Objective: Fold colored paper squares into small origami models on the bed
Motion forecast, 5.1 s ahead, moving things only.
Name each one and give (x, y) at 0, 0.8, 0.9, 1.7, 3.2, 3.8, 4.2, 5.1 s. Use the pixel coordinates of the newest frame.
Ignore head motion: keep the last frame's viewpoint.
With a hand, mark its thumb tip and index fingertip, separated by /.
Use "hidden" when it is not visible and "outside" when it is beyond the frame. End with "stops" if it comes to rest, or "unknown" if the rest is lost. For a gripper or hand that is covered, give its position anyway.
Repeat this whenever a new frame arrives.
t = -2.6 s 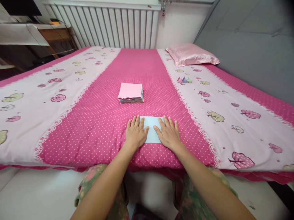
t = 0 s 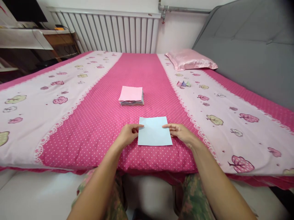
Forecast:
light blue paper square: (154, 131) (153, 124) (153, 123) (153, 122) (159, 119) (159, 124) (153, 123) (155, 128)
left hand: (139, 133)/(143, 127) (146, 129)/(146, 128) (146, 128)/(146, 129) (146, 127)/(144, 122) (149, 126)/(144, 122) (158, 132)/(154, 123) (156, 130)/(156, 126) (160, 136)/(159, 134)
right hand: (169, 133)/(162, 127) (162, 130)/(163, 126) (162, 129)/(162, 126) (163, 125)/(169, 120) (162, 125)/(163, 123) (157, 129)/(157, 124) (155, 130)/(151, 127) (158, 128)/(159, 127)

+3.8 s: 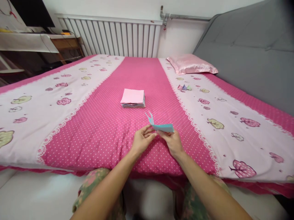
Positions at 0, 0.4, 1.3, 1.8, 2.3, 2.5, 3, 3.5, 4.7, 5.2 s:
light blue paper square: (160, 126) (154, 125) (156, 130) (158, 134) (153, 130) (151, 130) (149, 128) (148, 132) (151, 138) (154, 138)
left hand: (159, 134)/(155, 126) (157, 132)/(157, 128) (161, 138)/(160, 136) (163, 144)/(160, 146) (147, 124)/(149, 131) (145, 123)/(147, 131) (145, 123)/(148, 127) (144, 125)/(146, 128) (150, 129)/(152, 134) (155, 139)/(157, 132)
right hand: (158, 131)/(158, 126) (156, 132)/(152, 129) (159, 130)/(160, 129) (160, 129)/(159, 130) (159, 130)/(161, 134) (158, 131)/(160, 136) (155, 138)/(154, 132) (160, 137)/(158, 121) (157, 138)/(151, 137) (156, 135)/(154, 136)

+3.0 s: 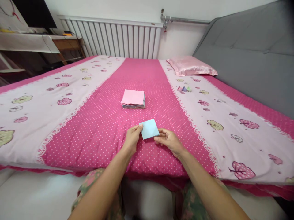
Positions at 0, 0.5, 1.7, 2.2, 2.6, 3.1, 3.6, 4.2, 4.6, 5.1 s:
light blue paper square: (149, 129) (148, 132) (151, 139) (153, 138) (158, 137) (159, 137) (159, 138) (157, 136) (157, 134) (154, 138)
left hand: (145, 124)/(148, 127) (145, 126)/(146, 128) (150, 130)/(152, 135) (155, 139)/(157, 133) (155, 142)/(159, 132) (159, 140)/(158, 138) (158, 138)/(156, 140) (157, 134)/(157, 138) (156, 134)/(157, 137) (155, 133)/(157, 134)
right hand: (155, 138)/(154, 132) (160, 138)/(158, 121) (157, 139)/(151, 137) (156, 136)/(154, 136) (158, 133)/(160, 133) (158, 133)/(161, 128) (157, 135)/(162, 136) (161, 130)/(160, 132) (164, 126)/(161, 133) (159, 131)/(158, 134)

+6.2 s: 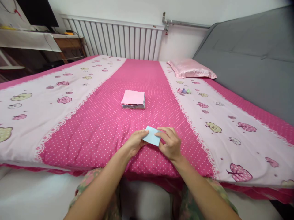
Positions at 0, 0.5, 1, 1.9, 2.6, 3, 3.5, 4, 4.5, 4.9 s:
left hand: (149, 129)/(153, 131) (144, 130)/(148, 130) (145, 131)/(148, 131) (156, 137)/(158, 137) (156, 136)/(153, 141) (153, 133)/(154, 138) (153, 137)/(156, 135) (150, 131)/(152, 135) (145, 131)/(149, 133) (149, 134)/(152, 137)
right hand: (160, 137)/(155, 134) (158, 142)/(153, 131) (157, 138)/(153, 134) (156, 135)/(160, 136) (158, 135)/(164, 129) (160, 132)/(162, 127) (163, 130)/(162, 126) (161, 131)/(158, 128) (155, 143)/(152, 134) (157, 134)/(156, 136)

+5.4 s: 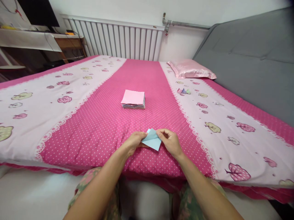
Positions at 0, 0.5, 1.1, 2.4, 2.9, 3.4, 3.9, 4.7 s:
light blue paper square: (152, 139) (151, 132) (154, 135) (153, 128) (154, 128) (159, 126) (151, 125) (151, 125)
left hand: (149, 134)/(152, 138) (146, 130)/(150, 131) (153, 134)/(154, 130) (145, 127)/(146, 127) (144, 127)/(144, 127) (145, 125)/(142, 131) (152, 129)/(152, 126) (152, 130)/(152, 127)
right hand: (158, 133)/(155, 134) (157, 134)/(157, 129) (159, 132)/(161, 122) (162, 130)/(161, 126) (162, 130)/(162, 126) (164, 128)/(164, 124) (159, 131)/(159, 128) (162, 128)/(158, 130)

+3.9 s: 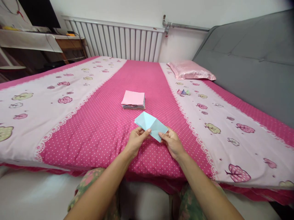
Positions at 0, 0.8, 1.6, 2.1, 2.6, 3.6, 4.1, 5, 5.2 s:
light blue paper square: (151, 126) (151, 126) (149, 131) (153, 132) (150, 126) (150, 128) (151, 126) (152, 124) (153, 123)
left hand: (152, 130)/(153, 126) (152, 131)/(152, 128) (153, 135)/(150, 129) (155, 138)/(156, 129) (150, 128)/(154, 128) (158, 139)/(159, 134) (154, 133)/(156, 136) (147, 129)/(148, 131) (147, 128)/(148, 130)
right hand: (159, 132)/(159, 128) (162, 129)/(158, 131) (163, 129)/(159, 130) (167, 134)/(160, 132) (164, 135)/(157, 133) (158, 135)/(164, 130) (160, 131)/(160, 130) (157, 135)/(157, 135) (157, 135)/(158, 136)

